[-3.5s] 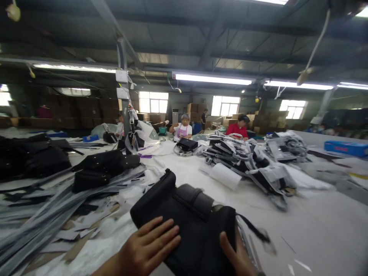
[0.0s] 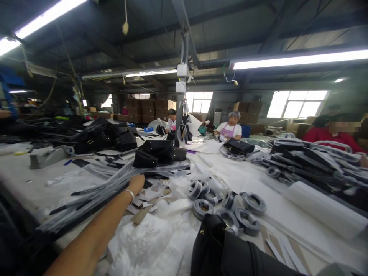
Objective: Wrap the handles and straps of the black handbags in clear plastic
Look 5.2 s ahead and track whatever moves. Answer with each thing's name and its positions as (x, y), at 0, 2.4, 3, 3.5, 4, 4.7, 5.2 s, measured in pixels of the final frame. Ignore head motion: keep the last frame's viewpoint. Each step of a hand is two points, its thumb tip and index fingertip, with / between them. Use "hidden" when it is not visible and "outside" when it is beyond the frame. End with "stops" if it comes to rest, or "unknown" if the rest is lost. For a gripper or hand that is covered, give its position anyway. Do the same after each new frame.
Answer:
black strap in clear plastic sleeve: hidden (143, 188) (130, 182) (131, 189) (138, 235) outside outside
left hand: (148, 181)/(147, 177) (169, 192)/(169, 189) (166, 176)/(166, 173) (167, 181)/(166, 178) (171, 256)/(180, 248) outside outside

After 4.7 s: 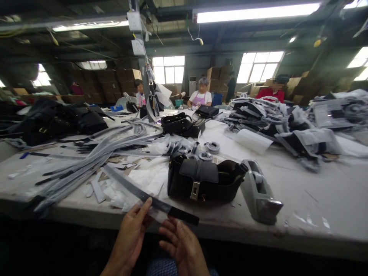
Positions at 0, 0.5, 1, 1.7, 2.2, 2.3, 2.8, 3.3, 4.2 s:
black strap in clear plastic sleeve: (147, 199) (142, 203) (145, 209) (140, 219) (147, 217) (151, 216) (144, 211) (141, 215) (127, 212)
left hand: (153, 201)/(153, 201) (147, 200)/(147, 199) (147, 202)/(146, 198) (147, 217)/(147, 203) (163, 221)/(167, 225) (168, 227)/(169, 249) (194, 213)/(193, 218) (180, 213)/(175, 221) (183, 216)/(176, 225)
right hand: (180, 221)/(170, 219) (189, 226)/(183, 222) (190, 224)/(179, 233) (190, 238)/(181, 233) (194, 232)/(187, 220) (199, 228)/(192, 215) (227, 214)/(214, 205) (235, 217)/(228, 220) (241, 229)/(236, 232)

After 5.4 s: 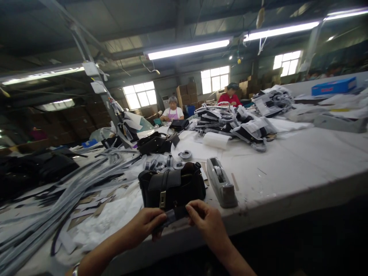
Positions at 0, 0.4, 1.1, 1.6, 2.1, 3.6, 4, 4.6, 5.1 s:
black handbag with gold clasp: (171, 189) (171, 189) (173, 195) (168, 197) (167, 199) (171, 200) stops
black strap in clear plastic sleeve: (72, 219) (66, 227) (143, 205) (131, 206) (133, 210) (135, 215) (134, 210) (142, 210) (152, 213)
left hand: (169, 215)/(162, 230) (180, 191)/(182, 186) (193, 165)/(182, 171) (186, 173)/(178, 174) (186, 177)/(178, 177) (190, 191)/(191, 182) (183, 187)/(182, 181) (189, 180)/(180, 178) (185, 185)/(181, 184)
right hand: (187, 205)/(186, 210) (198, 183)/(195, 184) (191, 173)/(191, 168) (184, 179)/(187, 174) (182, 182)/(184, 175) (189, 187)/(190, 186) (209, 209)/(208, 210) (188, 191)/(188, 188) (187, 188)/(186, 188)

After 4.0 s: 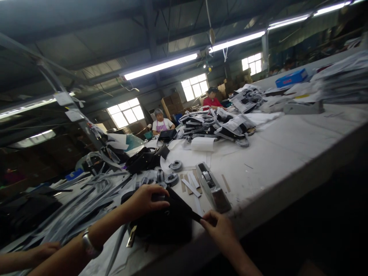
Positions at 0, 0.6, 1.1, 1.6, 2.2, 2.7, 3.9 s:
black handbag with gold clasp: (161, 221) (165, 219) (169, 218) (165, 223) (164, 225) (163, 228) (139, 242)
black strap in clear plastic sleeve: (117, 245) (124, 244) (135, 244) (133, 253) (134, 262) (131, 267) (108, 275)
left hand: (169, 204)/(169, 197) (174, 195)/(166, 194) (170, 202)/(167, 201) (165, 208)/(164, 206) (167, 210)/(169, 206) (168, 214)/(170, 207) (141, 200)/(150, 205)
right hand: (202, 220)/(202, 222) (175, 207)/(176, 203) (174, 203)/(173, 204) (171, 207)/(171, 207) (172, 210)/(173, 205) (172, 212)/(173, 210) (154, 209)/(140, 198)

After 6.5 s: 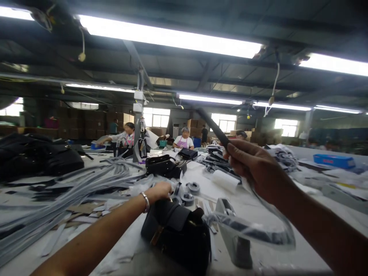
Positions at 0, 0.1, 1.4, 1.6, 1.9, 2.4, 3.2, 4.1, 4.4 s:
black handbag with gold clasp: hidden (177, 233) (172, 222) (172, 222) (173, 223) (172, 223) (171, 228) (172, 234) (173, 233)
black strap in clear plastic sleeve: (279, 219) (279, 236) (208, 212) (211, 216) (215, 218) (230, 214) (216, 222) (204, 207) (193, 201)
right hand: (226, 146)/(223, 151) (221, 156)/(219, 164) (169, 175)/(168, 179) (173, 177)/(172, 181) (176, 185)/(178, 192) (168, 175)/(168, 176) (168, 179)/(170, 166) (194, 149)/(195, 150) (180, 177)/(180, 176)

